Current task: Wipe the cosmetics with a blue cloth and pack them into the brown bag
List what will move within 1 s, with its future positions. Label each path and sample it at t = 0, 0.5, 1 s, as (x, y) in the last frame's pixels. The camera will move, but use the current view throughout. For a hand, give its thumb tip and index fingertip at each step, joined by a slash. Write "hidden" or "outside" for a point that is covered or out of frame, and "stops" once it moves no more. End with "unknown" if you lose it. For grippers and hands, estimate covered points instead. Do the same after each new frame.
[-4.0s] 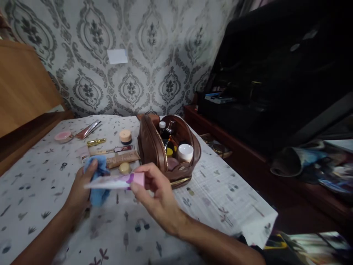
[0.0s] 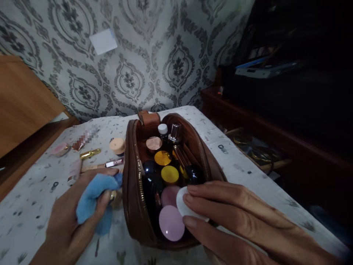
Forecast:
blue cloth: (96, 199) (125, 216) (87, 200)
left hand: (105, 193)/(112, 175) (123, 217)/(128, 208) (92, 191)/(93, 197)

